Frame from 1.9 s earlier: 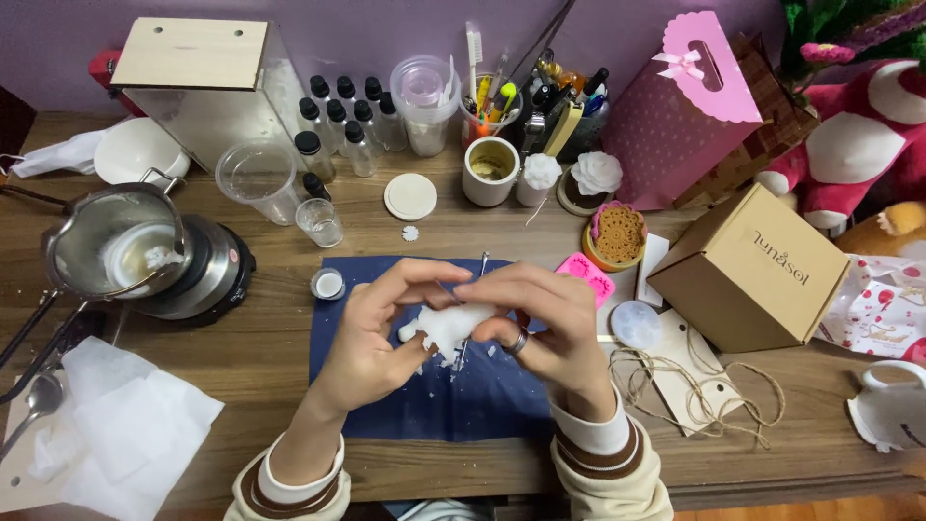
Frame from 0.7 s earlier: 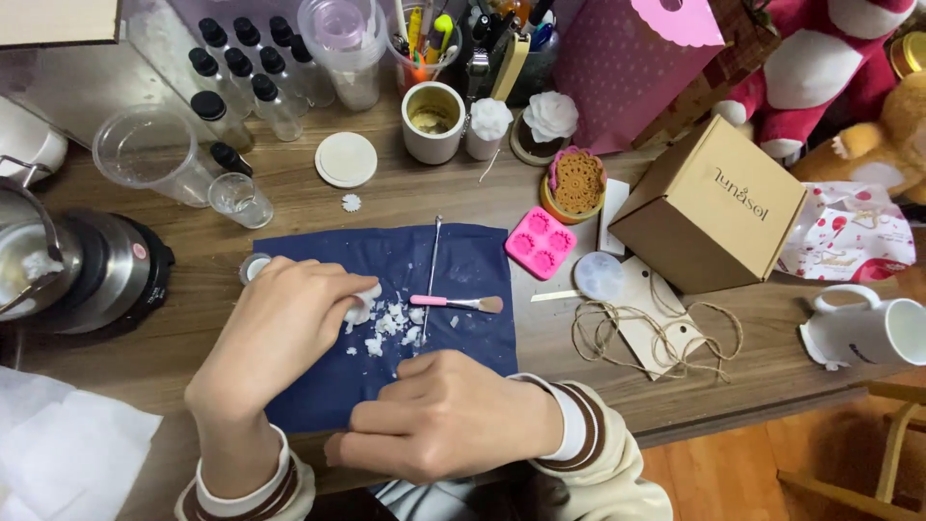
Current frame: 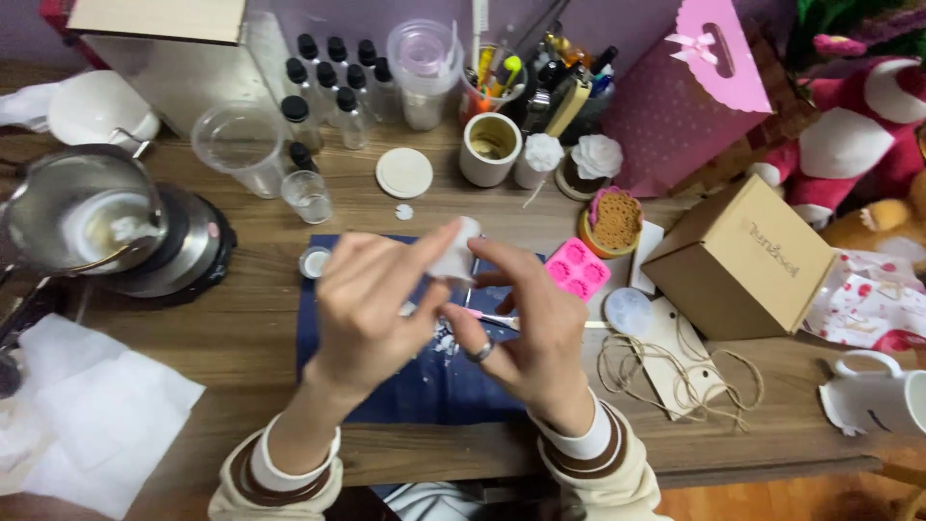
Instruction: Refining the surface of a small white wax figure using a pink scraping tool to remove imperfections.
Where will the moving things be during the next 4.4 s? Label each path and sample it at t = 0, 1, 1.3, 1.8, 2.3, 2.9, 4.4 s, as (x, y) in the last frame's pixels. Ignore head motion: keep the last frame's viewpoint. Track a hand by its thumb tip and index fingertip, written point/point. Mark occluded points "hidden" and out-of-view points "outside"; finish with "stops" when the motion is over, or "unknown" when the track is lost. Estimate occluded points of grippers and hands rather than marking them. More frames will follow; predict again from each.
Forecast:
small white wax figure: (456, 253) (479, 337) (453, 280) (476, 307) (500, 298) (504, 305) (483, 292)
left hand: (437, 257)/(455, 226) (466, 326)/(475, 309) (428, 296)/(418, 281) (456, 313)/(439, 298) (481, 314)/(476, 296) (476, 314)/(480, 307) (467, 310)/(465, 285)
right hand: (452, 301)/(479, 249) (481, 332)/(483, 309) (491, 323)/(527, 276) (509, 308)/(495, 327) (496, 315)/(513, 309) (486, 322)/(502, 314) (479, 328)/(503, 297)

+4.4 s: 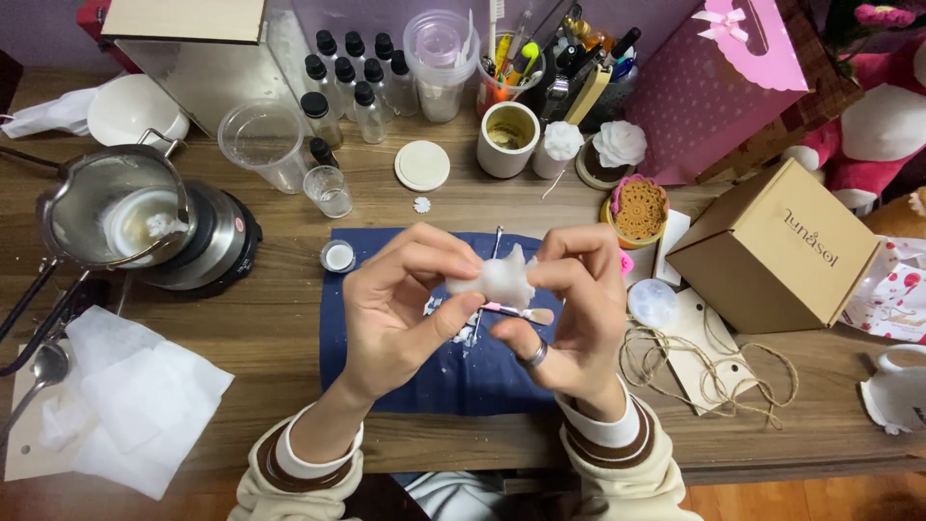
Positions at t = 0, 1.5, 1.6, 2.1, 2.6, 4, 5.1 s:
small white wax figure: (498, 279) (506, 290) (508, 289) (514, 286) (504, 283) (510, 257) (508, 258)
left hand: (482, 297)/(479, 272) (494, 301)/(489, 284) (492, 300)/(488, 284) (492, 297)/(497, 293) (484, 297)/(483, 277) (492, 266)/(489, 251) (488, 265)/(488, 254)
right hand: (494, 315)/(518, 285) (501, 311)/(522, 302) (501, 309)/(523, 297) (499, 311)/(517, 298) (499, 311)/(519, 292) (500, 281)/(522, 266) (502, 285)/(521, 265)

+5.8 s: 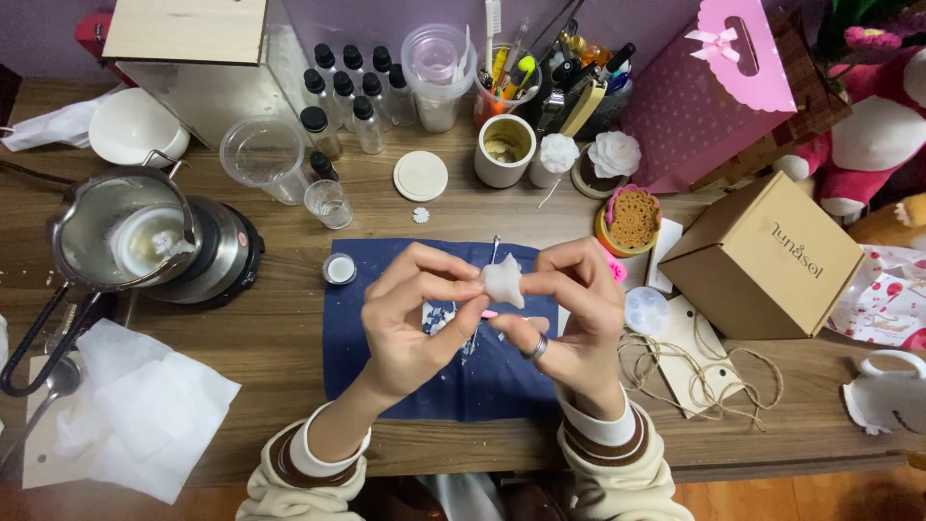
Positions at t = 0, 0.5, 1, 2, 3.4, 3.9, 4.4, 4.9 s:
small white wax figure: (501, 282) (511, 289) (497, 288) (501, 287) (507, 289) (499, 295) (475, 289) (481, 306)
left hand: (486, 295)/(483, 285) (497, 308)/(490, 282) (484, 301)/(478, 281) (491, 303)/(479, 287) (486, 281)/(502, 261) (479, 285)/(490, 259) (448, 282)/(462, 270) (467, 313)/(469, 287)
right hand: (496, 304)/(515, 295) (514, 303)/(530, 295) (494, 321)/(517, 292) (505, 308)/(521, 300) (510, 293)/(519, 266) (519, 296)/(522, 280) (560, 493)/(544, 512) (490, 311)/(509, 285)

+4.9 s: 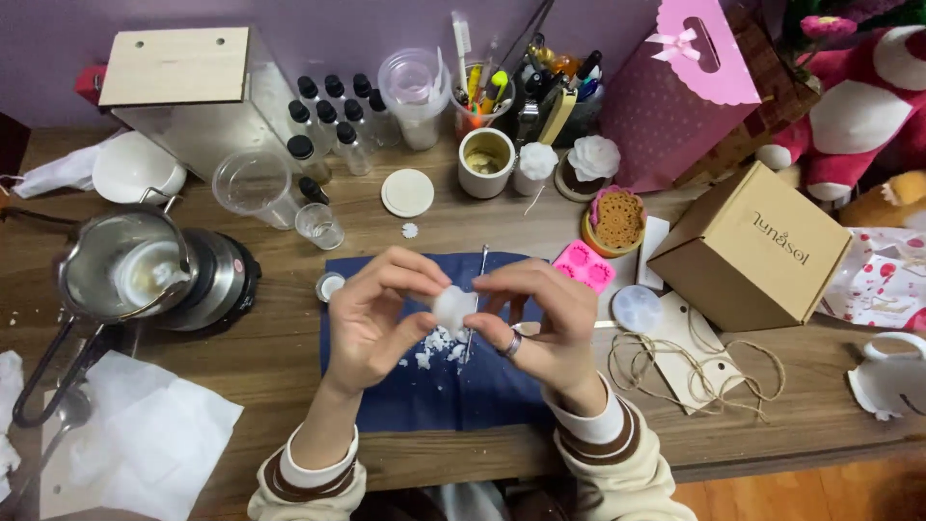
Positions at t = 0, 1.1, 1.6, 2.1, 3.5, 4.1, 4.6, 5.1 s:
small white wax figure: (453, 308) (466, 311) (462, 311) (457, 318) (462, 311) (468, 325) (463, 319) (461, 313)
left hand: (439, 316)/(441, 291) (454, 311)/(451, 250) (461, 303)/(470, 290) (449, 312)/(458, 303) (443, 310)/(453, 293) (450, 319)/(458, 312) (446, 308)/(452, 289) (449, 308)/(448, 288)
right hand: (463, 313)/(478, 286) (473, 319)/(471, 299) (465, 318)/(467, 299) (472, 316)/(460, 309) (456, 314)/(461, 293) (454, 323)/(458, 304) (459, 316)/(459, 304) (464, 310)/(469, 290)

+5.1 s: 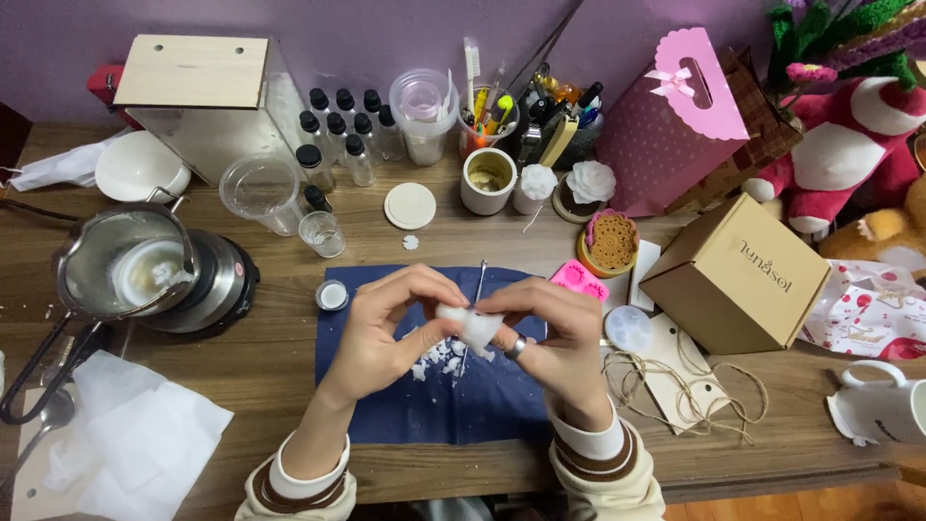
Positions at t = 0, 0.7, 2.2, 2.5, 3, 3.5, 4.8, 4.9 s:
small white wax figure: (473, 327) (454, 308) (479, 311) (476, 324) (480, 336) (498, 309) (445, 332) (444, 330)
left hand: (461, 322)/(461, 302) (475, 335)/(473, 280) (463, 346)/(474, 280) (461, 316)/(470, 300) (468, 329)/(476, 319) (433, 305)/(411, 266) (444, 317)/(459, 297) (436, 315)/(455, 299)
right hand: (475, 325)/(481, 305) (487, 318)/(463, 330) (486, 306)/(492, 296) (475, 324)/(483, 298) (471, 333)/(474, 316) (496, 311)/(495, 287) (479, 334)/(454, 328) (477, 330)/(459, 324)

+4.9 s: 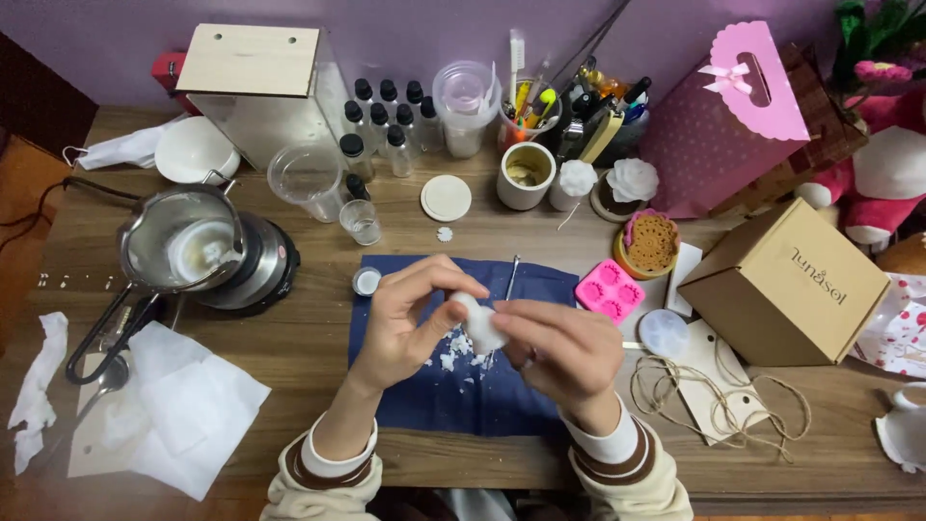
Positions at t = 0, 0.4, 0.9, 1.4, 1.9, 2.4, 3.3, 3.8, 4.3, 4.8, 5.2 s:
small white wax figure: (479, 323) (502, 335) (515, 342) (519, 345) (526, 348) (517, 343) (517, 367) (515, 364) (521, 354) (506, 354) (517, 339)
left hand: (472, 308)/(491, 293) (487, 326)/(497, 301) (497, 329)/(504, 310) (497, 334)/(504, 329) (504, 339)/(512, 342) (500, 340)/(507, 314) (502, 363)/(501, 363) (494, 356)/(498, 366) (502, 356)/(501, 358) (488, 346)/(487, 362) (488, 346)/(494, 358)
right hand: (511, 325)/(493, 318) (493, 331)/(492, 314) (508, 343)/(506, 316) (508, 349)/(507, 319) (511, 343)/(513, 326) (515, 340)/(515, 325) (523, 363)/(515, 350) (513, 367)/(501, 343) (515, 355)/(508, 334) (505, 350)/(497, 331) (514, 339)/(501, 326)

